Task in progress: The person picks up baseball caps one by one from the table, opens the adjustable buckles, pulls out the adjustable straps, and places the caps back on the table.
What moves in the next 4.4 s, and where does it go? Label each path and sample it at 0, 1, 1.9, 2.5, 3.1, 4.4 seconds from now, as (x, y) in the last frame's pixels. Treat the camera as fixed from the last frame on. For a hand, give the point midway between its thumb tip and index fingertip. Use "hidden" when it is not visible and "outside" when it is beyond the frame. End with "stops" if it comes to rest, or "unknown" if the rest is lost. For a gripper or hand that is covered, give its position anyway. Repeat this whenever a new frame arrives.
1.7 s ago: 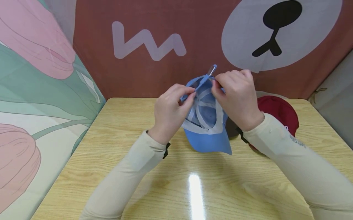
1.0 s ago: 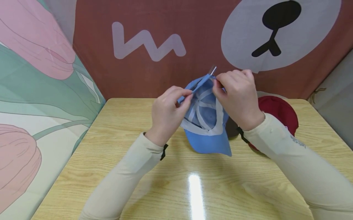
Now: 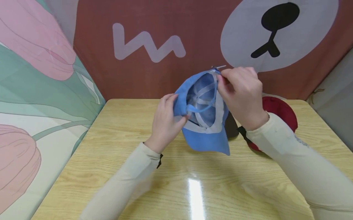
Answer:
light blue baseball cap: (202, 111) (199, 115) (188, 107) (186, 108) (187, 106) (185, 100)
left hand: (184, 105) (175, 111) (165, 104) (162, 105) (160, 103) (154, 96)
right hand: (220, 76) (219, 81) (208, 104) (220, 110) (219, 124) (207, 135)

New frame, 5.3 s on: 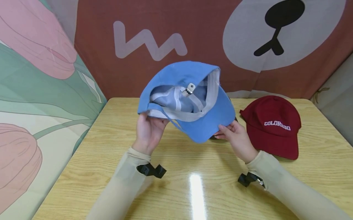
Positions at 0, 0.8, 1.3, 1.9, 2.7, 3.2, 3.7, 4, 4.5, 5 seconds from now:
light blue baseball cap: (188, 101) (190, 99) (189, 104) (171, 107) (168, 118) stops
left hand: (154, 102) (151, 111) (145, 118) (140, 116) (144, 117) (147, 117) (148, 119) (150, 122) (151, 124) (157, 127)
right hand: (220, 124) (233, 106) (223, 101) (192, 110) (169, 137) (166, 141) (174, 142) (195, 142) (218, 138) (225, 140)

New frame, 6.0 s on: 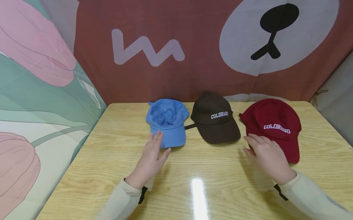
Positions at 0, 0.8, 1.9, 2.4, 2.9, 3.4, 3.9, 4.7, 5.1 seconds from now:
dark red Colorado baseball cap: (272, 128) (272, 128) (276, 118) (286, 120) (284, 118) (276, 117) (263, 118) (248, 124) (243, 127)
left hand: (167, 142) (170, 145) (175, 146) unknown
right hand: (247, 145) (264, 147) (292, 140) (323, 133) (325, 133) (313, 132) (302, 134) (287, 142) (283, 145)

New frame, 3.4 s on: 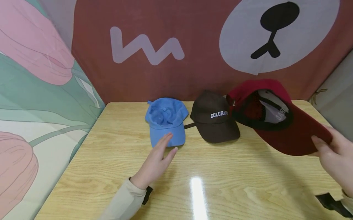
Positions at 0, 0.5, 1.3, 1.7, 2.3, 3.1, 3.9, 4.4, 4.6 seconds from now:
dark red Colorado baseball cap: (276, 116) (263, 118) (248, 124) (243, 126) (231, 131) (216, 128) (206, 121) (195, 123) (198, 123)
right hand: (313, 132) (302, 134) (287, 141) (283, 145) (274, 148) (255, 145) (241, 146) (244, 144) (226, 142)

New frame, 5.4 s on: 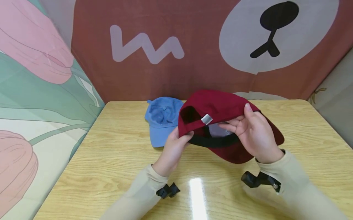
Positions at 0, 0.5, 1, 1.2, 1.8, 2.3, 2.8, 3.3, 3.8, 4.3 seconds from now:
dark red Colorado baseball cap: (225, 125) (231, 120) (225, 117) (223, 120) (220, 122) (224, 124) (227, 129) (216, 130) (206, 130) (206, 131)
left hand: (194, 128) (191, 123) (201, 125) (202, 128) (197, 136) (199, 136) (199, 120) (195, 109) (194, 98) (197, 100)
right hand: (236, 105) (237, 103) (227, 111) (223, 115) (223, 115) (226, 111) (225, 108) (222, 110) (215, 103) (209, 100)

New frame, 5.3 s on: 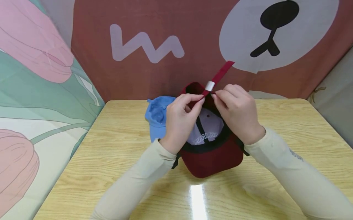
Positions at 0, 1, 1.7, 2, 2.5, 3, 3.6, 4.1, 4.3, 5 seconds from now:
dark red Colorado baseball cap: (210, 131) (212, 128) (211, 128) (212, 128) (210, 126) (210, 127) (209, 127) (211, 126) (211, 126) (212, 123)
right hand: (215, 96) (219, 94) (221, 93) (222, 93) (222, 92) (223, 91) (224, 91) (226, 91) (226, 90) (228, 87)

